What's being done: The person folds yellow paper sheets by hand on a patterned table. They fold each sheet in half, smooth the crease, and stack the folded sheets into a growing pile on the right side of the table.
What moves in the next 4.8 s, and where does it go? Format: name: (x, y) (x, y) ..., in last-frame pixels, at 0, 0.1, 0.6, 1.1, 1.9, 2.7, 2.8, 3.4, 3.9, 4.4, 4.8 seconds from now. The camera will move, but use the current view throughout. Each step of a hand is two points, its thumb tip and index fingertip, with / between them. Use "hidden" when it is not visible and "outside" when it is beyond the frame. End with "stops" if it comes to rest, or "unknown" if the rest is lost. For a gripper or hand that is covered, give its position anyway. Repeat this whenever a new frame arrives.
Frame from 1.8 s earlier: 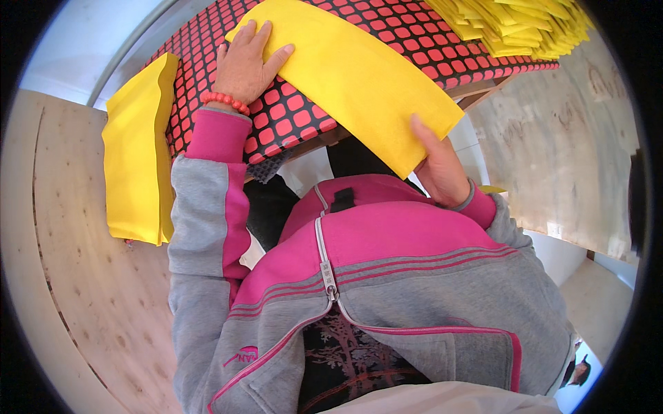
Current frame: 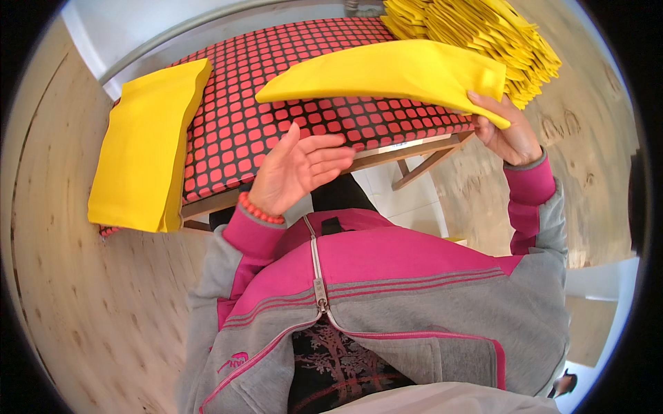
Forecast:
folded yellow paper: (388, 70) (385, 87) (409, 121) (473, 21) outside hidden hidden hidden hidden hidden hidden
thin bunch of unfolded yellow paper sheets: (145, 143) (145, 143) (145, 143) (145, 143) (145, 143) (145, 143) (145, 143) (145, 143) (145, 143) (145, 143) (147, 166)
left hand: (280, 113)/(332, 131) (261, 109)/(324, 111) (245, 131)/(272, 120) (313, 12)/(317, 2) outside unknown
right hand: (473, 95)/(465, 90) (479, 106)/(469, 100) (513, 136)/(497, 108) (563, 61)/(545, 38) (555, 13)/(535, 9) (401, 195)/(399, 200) (357, 205)/(357, 211) (283, 185)/(276, 179) (274, 170)/(272, 158) (278, 218)/(279, 210) (169, 216)/(151, 212)

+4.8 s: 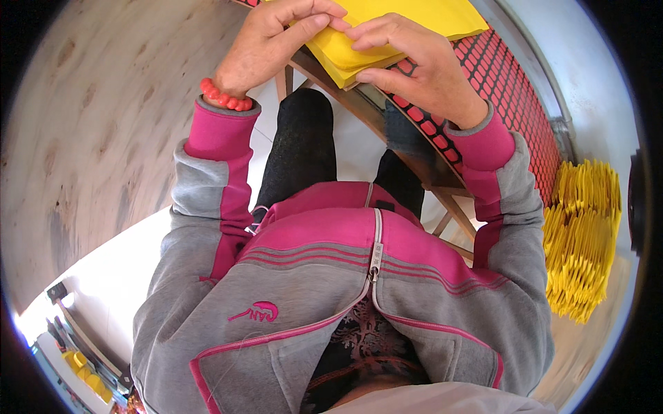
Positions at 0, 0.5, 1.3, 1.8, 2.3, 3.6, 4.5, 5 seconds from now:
thin bunch of unfolded yellow paper sheets: (388, 12) (377, 18) (378, 18) (368, 23) (363, 24) (365, 49) (385, 21) (377, 16)
left hand: (326, 20)/(341, 19) (316, 38)/(326, 33) (328, 40)/(327, 34) (326, 51)/(328, 45) (322, 35)/(323, 31) (324, 36)/(320, 33) (320, 35)/(338, 36) (313, 34)/(330, 38)
right hand: (364, 71)/(360, 45) (365, 62)/(363, 55) (366, 64)/(369, 47) (365, 64)/(373, 51) (365, 65)/(368, 53) (390, 32)/(388, 22) (400, 163)/(407, 153) (367, 66)/(366, 51)

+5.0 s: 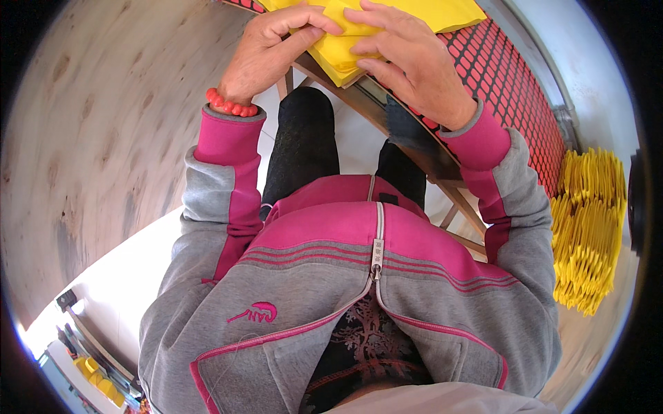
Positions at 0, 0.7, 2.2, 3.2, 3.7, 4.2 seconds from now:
thin bunch of unfolded yellow paper sheets: (373, 10) (372, 19) (364, 20) (363, 21) (359, 23) (360, 41)
left hand: (309, 32)/(327, 35) (314, 42)/(328, 38) (316, 30)/(313, 26) (313, 43)/(320, 43) (316, 48)/(325, 41) (318, 45)/(327, 39)
right hand: (365, 62)/(364, 47) (367, 61)/(369, 50) (363, 58)/(370, 44) (364, 57)/(373, 48) (361, 57)/(369, 51) (377, 168)/(379, 154)

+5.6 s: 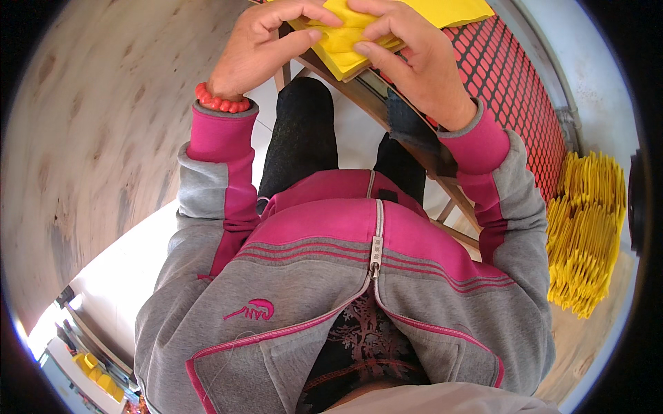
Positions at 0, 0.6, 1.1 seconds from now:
right hand: (362, 49)/(371, 40) (366, 49)/(382, 32) (364, 48)/(374, 35)

